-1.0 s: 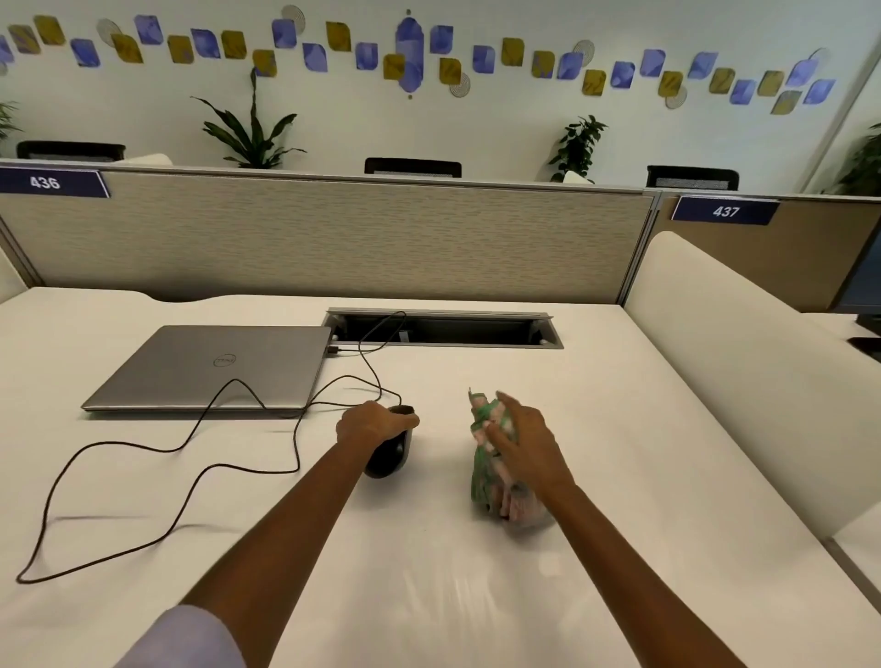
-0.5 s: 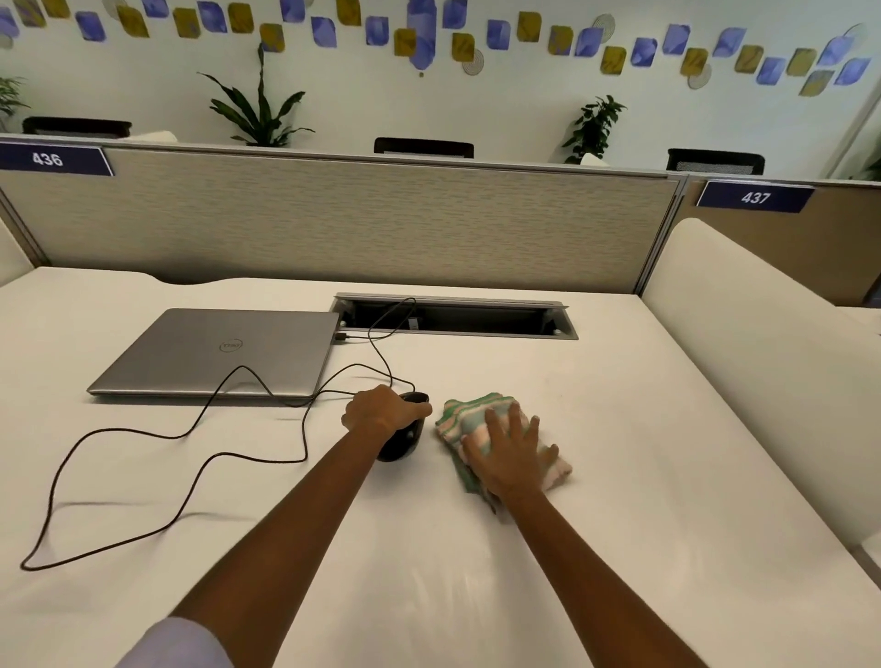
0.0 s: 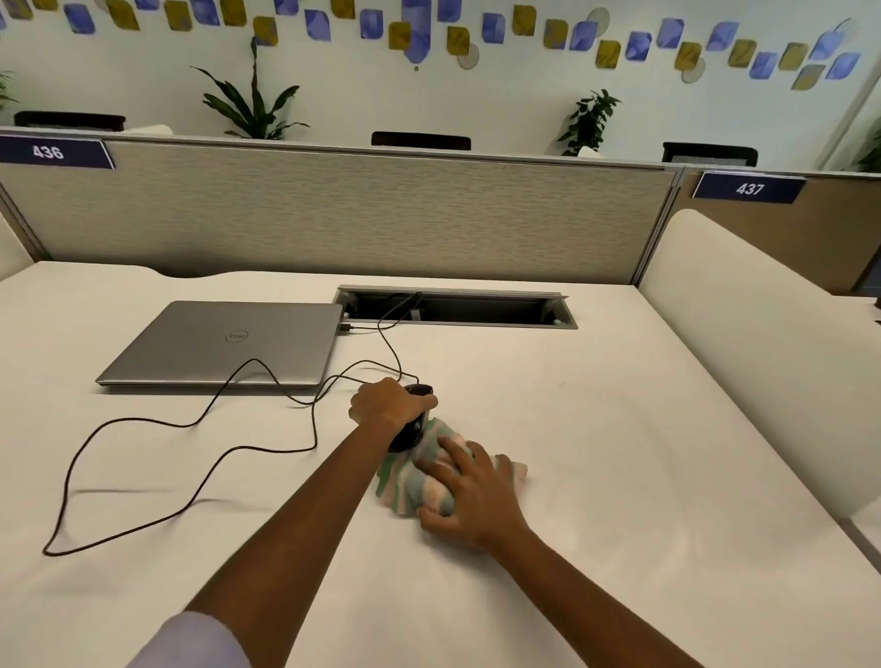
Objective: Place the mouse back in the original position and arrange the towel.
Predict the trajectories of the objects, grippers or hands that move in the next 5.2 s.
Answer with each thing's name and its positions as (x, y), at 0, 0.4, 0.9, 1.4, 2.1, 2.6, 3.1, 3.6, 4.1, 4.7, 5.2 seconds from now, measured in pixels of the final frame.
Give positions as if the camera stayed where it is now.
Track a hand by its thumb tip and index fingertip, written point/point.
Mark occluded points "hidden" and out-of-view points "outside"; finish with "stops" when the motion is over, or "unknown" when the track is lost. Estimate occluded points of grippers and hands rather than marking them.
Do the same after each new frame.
black wired mouse: (410, 419) (413, 448) (428, 462) (422, 459) (422, 459) (406, 472) (420, 447) (424, 458) (420, 447) (428, 458) (405, 419)
green and pink striped towel: (440, 472) (520, 479) (581, 473) (613, 469) (505, 426) (441, 461) (448, 503) (490, 471) (449, 512) (552, 474) (542, 475)
left hand: (430, 397)/(394, 400) (436, 424)/(400, 427) (448, 439)/(413, 435) (343, 423)/(347, 411) (399, 495)/(396, 420) (422, 500)/(411, 435) (416, 488)/(409, 425) (409, 500)/(406, 426) (397, 491)/(404, 430) (449, 449)/(403, 424) (425, 422)/(374, 393)
right hand: (419, 508)/(418, 461) (495, 492)/(508, 456) (582, 455)/(572, 455) (640, 419)/(605, 440) (501, 402)/(488, 414) (422, 465)/(422, 431) (444, 527)/(429, 492) (484, 468)/(474, 448) (435, 529)/(426, 501) (540, 445)/(537, 462) (499, 465)/(518, 430)

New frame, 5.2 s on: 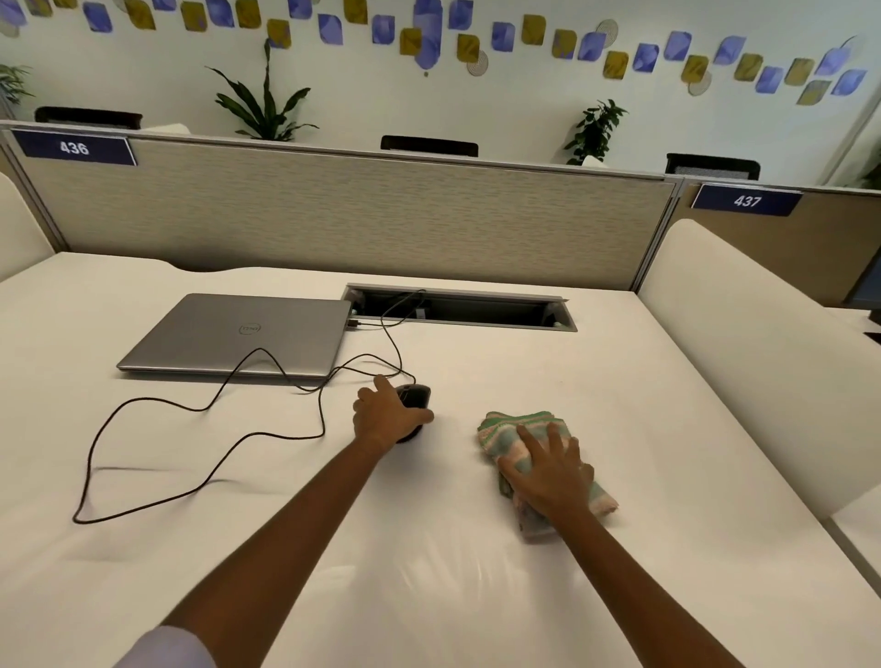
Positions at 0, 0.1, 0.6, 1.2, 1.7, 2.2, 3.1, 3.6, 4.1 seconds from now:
black wired mouse: (410, 412) (409, 407) (402, 409) (414, 437) (403, 437) stops
green and pink striped towel: (540, 468) (527, 456) (441, 473) (566, 464) (527, 448) (504, 439) (564, 359) (556, 354) (564, 352)
left hand: (430, 414)/(382, 386) (426, 408)/(378, 379) (424, 416)/(375, 385) (433, 452)/(388, 416) (513, 391)/(504, 406) (505, 384)/(500, 373) (545, 331)/(532, 322) (536, 319)/(522, 324) (532, 348)/(520, 355)
right hand: (498, 457)/(518, 425) (485, 442)/(507, 413) (407, 507)/(406, 457) (546, 449)/(549, 438) (499, 428)/(514, 408) (540, 417)/(533, 422) (595, 325)/(592, 332) (570, 328)/(581, 319) (539, 352)/(549, 334)

